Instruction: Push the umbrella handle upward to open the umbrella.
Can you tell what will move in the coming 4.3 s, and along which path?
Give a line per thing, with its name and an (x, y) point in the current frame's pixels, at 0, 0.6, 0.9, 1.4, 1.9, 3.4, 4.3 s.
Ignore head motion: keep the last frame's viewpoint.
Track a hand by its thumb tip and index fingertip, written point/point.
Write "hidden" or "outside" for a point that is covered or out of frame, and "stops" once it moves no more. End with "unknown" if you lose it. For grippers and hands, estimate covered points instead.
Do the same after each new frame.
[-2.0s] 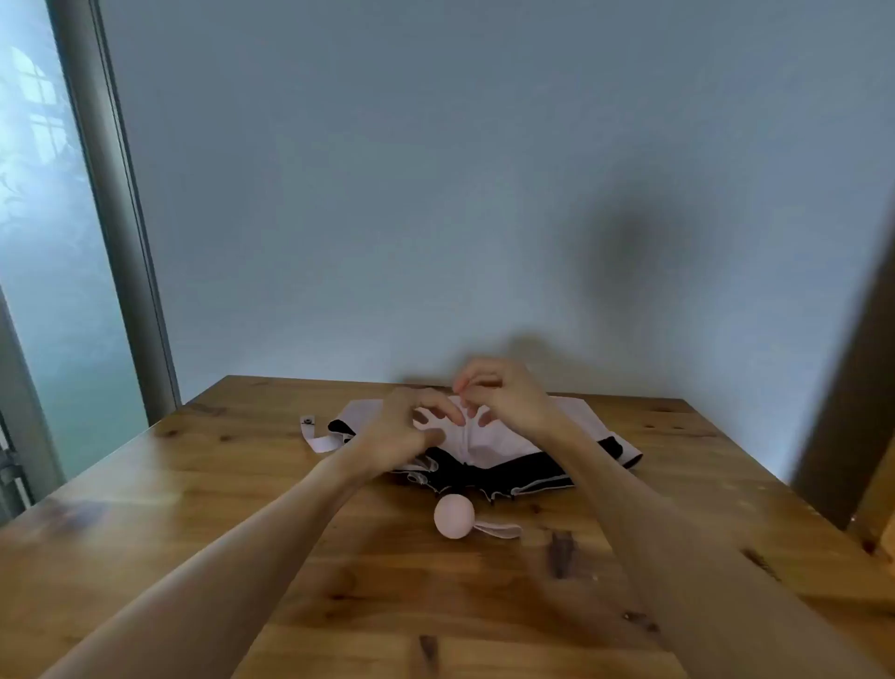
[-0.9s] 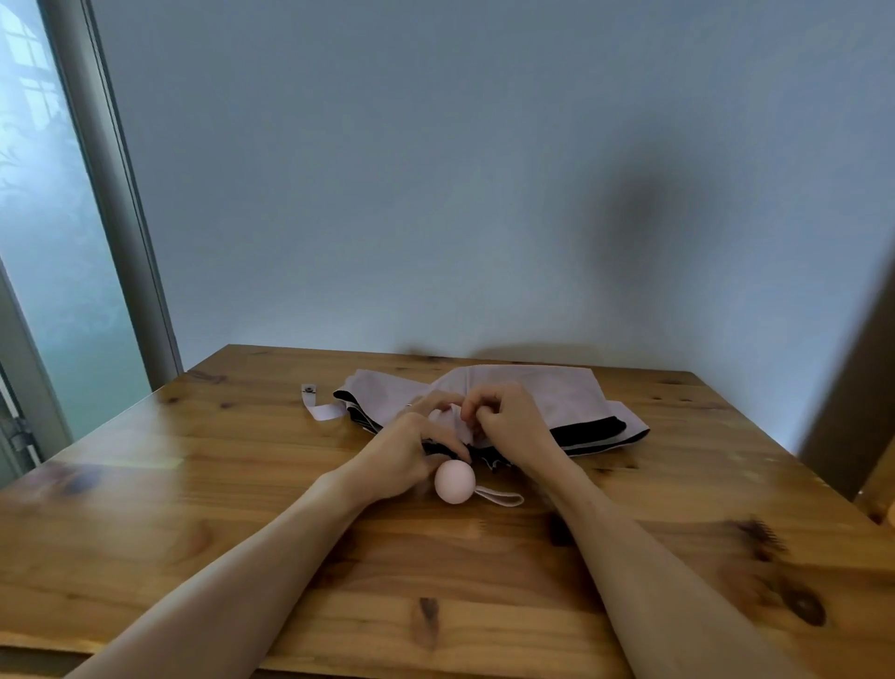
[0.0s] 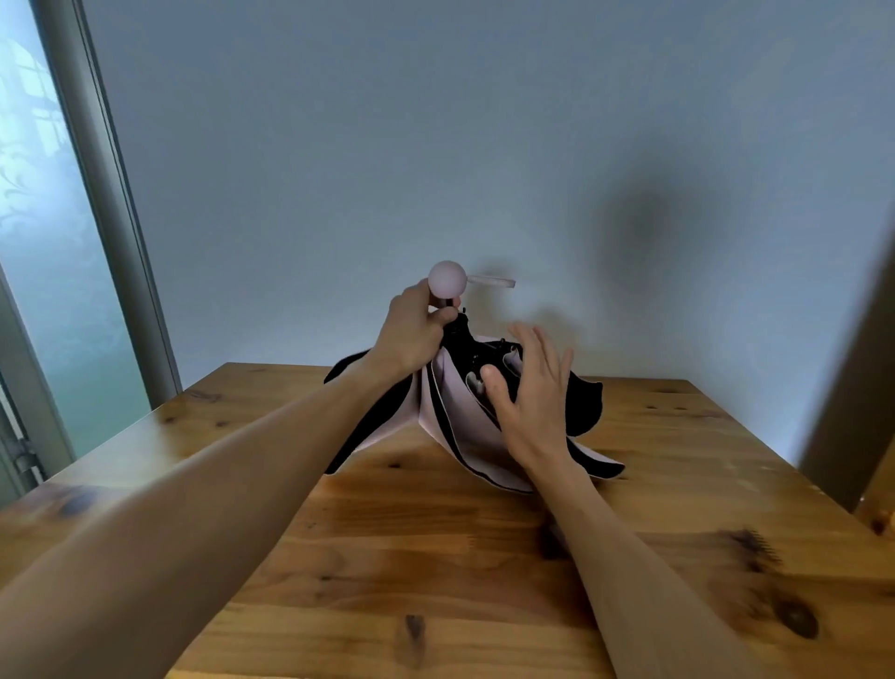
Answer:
pink folding umbrella with black lining: (461, 392) (458, 409) (454, 409) (453, 406) (452, 411) (464, 409) (456, 406)
left hand: (446, 312)/(455, 308) (459, 344)/(467, 343) (473, 310)/(472, 321) (473, 309)/(460, 298) (384, 404)/(424, 358) (480, 343)/(481, 356) (467, 332)/(468, 345)
right hand: (489, 360)/(511, 327) (459, 378)/(493, 335) (456, 374)/(482, 332) (484, 359)/(486, 332) (504, 382)/(497, 362) (495, 370)/(472, 364) (491, 364)/(492, 347)

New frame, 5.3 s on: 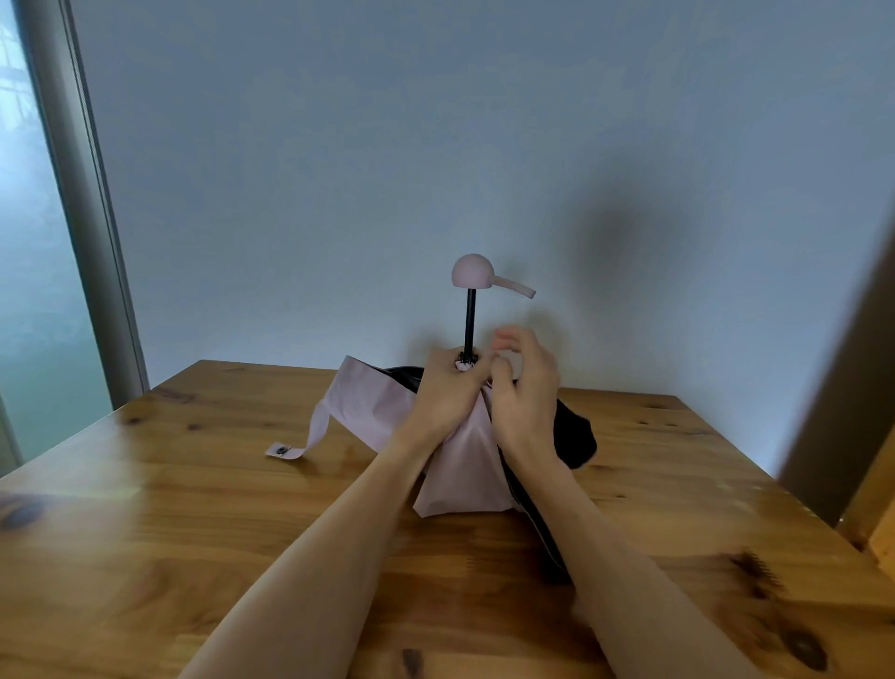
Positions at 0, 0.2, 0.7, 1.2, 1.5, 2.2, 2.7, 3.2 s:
right hand: (504, 360)/(494, 333) (472, 307)/(472, 288) (479, 283)/(465, 274) (485, 323)/(465, 333) (481, 337)/(463, 315) (477, 353)/(459, 330) (480, 360)/(460, 337) (478, 363)/(458, 342)

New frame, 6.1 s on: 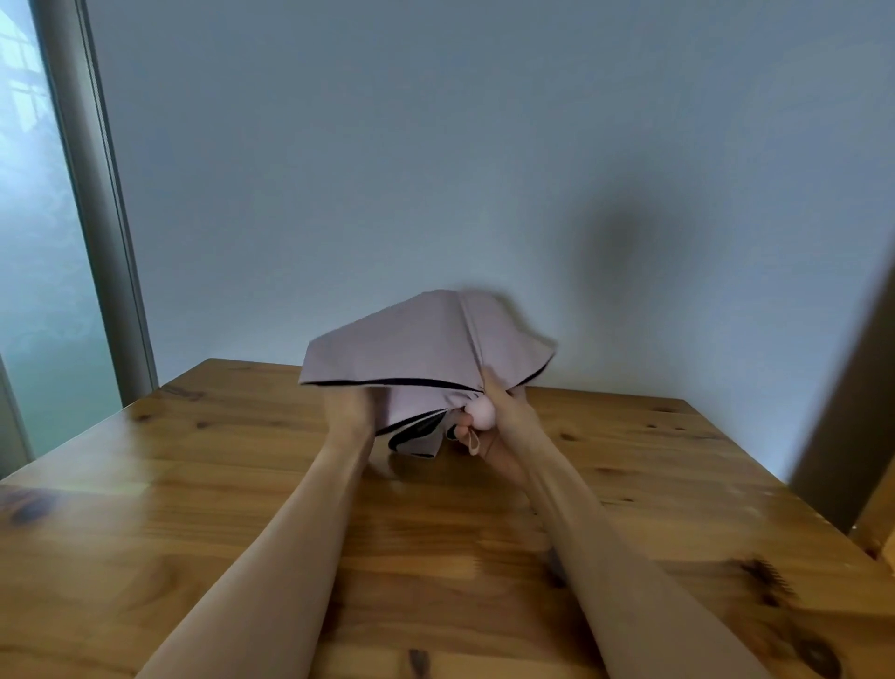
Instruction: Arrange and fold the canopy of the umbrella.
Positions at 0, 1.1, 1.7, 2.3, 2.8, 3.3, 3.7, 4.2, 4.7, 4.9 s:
pink folding umbrella with black lining: (445, 357) (494, 352) (497, 350) (500, 345) (491, 350) (497, 356) (481, 360) (477, 351) (478, 354) (492, 347)
left hand: (369, 347)/(374, 341) (441, 384)/(458, 370) (402, 344)/(407, 385) (378, 353)/(394, 372) (350, 369)/(353, 372) (371, 341)/(361, 325) (483, 294)/(489, 287) (460, 291)/(462, 294) (378, 284)/(388, 334) (418, 346)/(403, 367)
right hand: (478, 369)/(472, 388) (501, 370)/(494, 386) (503, 368)/(502, 386) (504, 363)/(501, 384) (489, 374)/(495, 383) (487, 377)/(490, 388) (470, 394)/(475, 391) (472, 390)/(475, 396) (496, 369)/(473, 399) (506, 371)/(488, 378)

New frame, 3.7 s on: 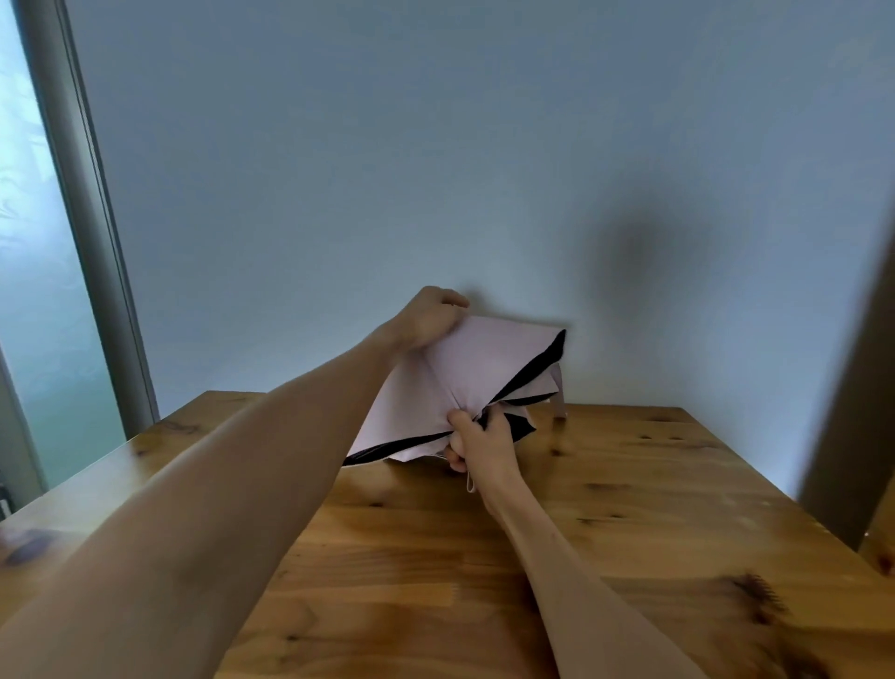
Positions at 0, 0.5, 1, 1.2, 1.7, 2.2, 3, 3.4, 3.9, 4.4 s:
pink folding umbrella with black lining: (461, 381) (454, 373) (457, 375) (471, 367) (485, 360) (477, 369) (470, 371) (458, 365) (459, 361) (446, 356)
left hand: (459, 315)/(467, 308) (432, 315)/(437, 317) (355, 312)/(370, 359) (393, 372)/(385, 391) (336, 383)/(331, 388) (430, 405)/(431, 392) (425, 405)/(431, 409) (453, 305)/(430, 302) (448, 301)/(435, 327) (434, 301)/(406, 322)
right hand: (450, 415)/(455, 413) (452, 411)/(458, 417) (475, 389)/(454, 421) (487, 391)/(471, 398) (490, 397)/(488, 383) (469, 395)/(469, 394) (463, 402)/(466, 400) (447, 405)/(445, 392) (454, 402)/(470, 394) (432, 427)/(438, 424)

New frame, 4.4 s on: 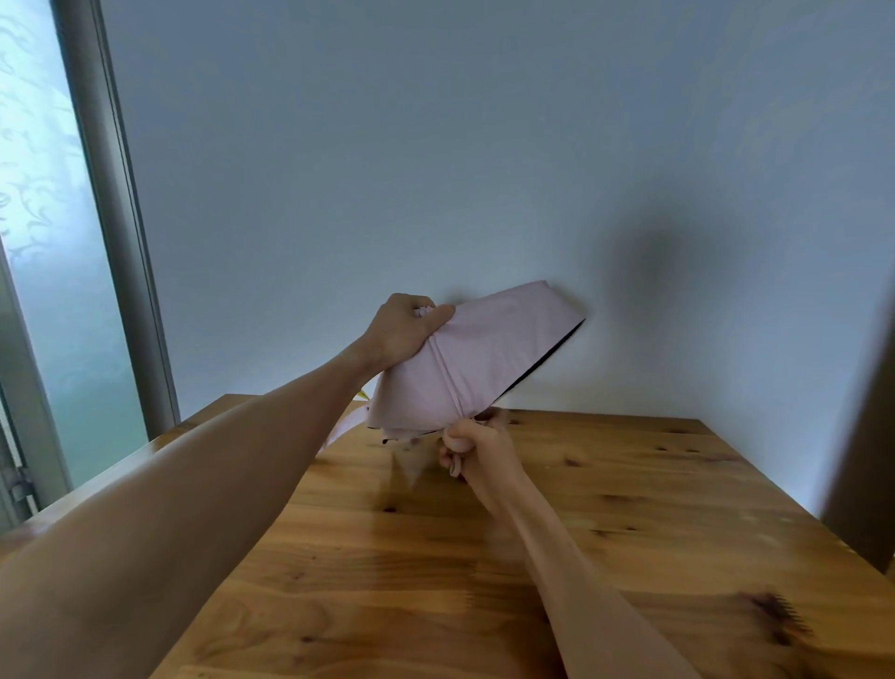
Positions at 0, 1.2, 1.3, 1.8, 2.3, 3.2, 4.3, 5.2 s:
pink folding umbrella with black lining: (461, 364) (477, 381) (484, 381) (487, 386) (493, 383) (498, 383) (495, 378) (459, 383)
left hand: (450, 309)/(422, 330) (490, 297)/(483, 323) (477, 272)/(483, 316) (404, 305)/(407, 338) (373, 341)/(365, 326) (473, 408)/(469, 405) (349, 373)/(355, 385) (466, 297)/(481, 313)
right hand: (447, 434)/(452, 431) (449, 416)/(454, 432) (456, 414)/(465, 433) (456, 410)/(454, 423) (490, 397)/(479, 412) (493, 392)/(467, 418) (490, 399)/(483, 409) (452, 413)/(460, 429)

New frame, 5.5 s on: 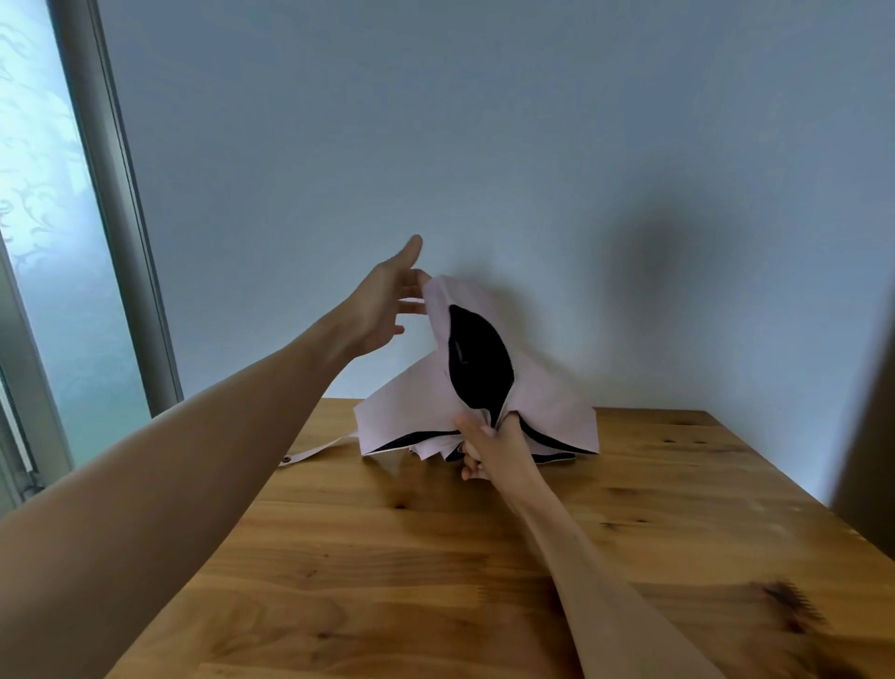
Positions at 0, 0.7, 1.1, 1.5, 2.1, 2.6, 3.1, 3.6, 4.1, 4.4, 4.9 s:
pink folding umbrella with black lining: (478, 385) (492, 383) (498, 375) (503, 373) (505, 364) (502, 362) (488, 362) (468, 369) (464, 367) (461, 376) (484, 375)
left hand: (422, 240)/(425, 294) (368, 347)/(357, 334) (458, 359)/(445, 397) (460, 401)/(455, 408) (387, 362)/(387, 374) (363, 367)/(357, 374) (360, 369)/(374, 371) (407, 317)/(426, 306) (454, 317)/(486, 304) (414, 319)/(437, 316) (379, 339)/(390, 331)
right hand: (456, 418)/(472, 418) (466, 408)/(488, 407) (494, 401)/(493, 402) (496, 405)/(500, 403) (492, 401)/(497, 390) (497, 399)/(500, 389) (488, 403)/(491, 393) (472, 409)/(472, 405) (468, 411)/(471, 404) (477, 405)/(478, 396) (476, 410)/(499, 394)

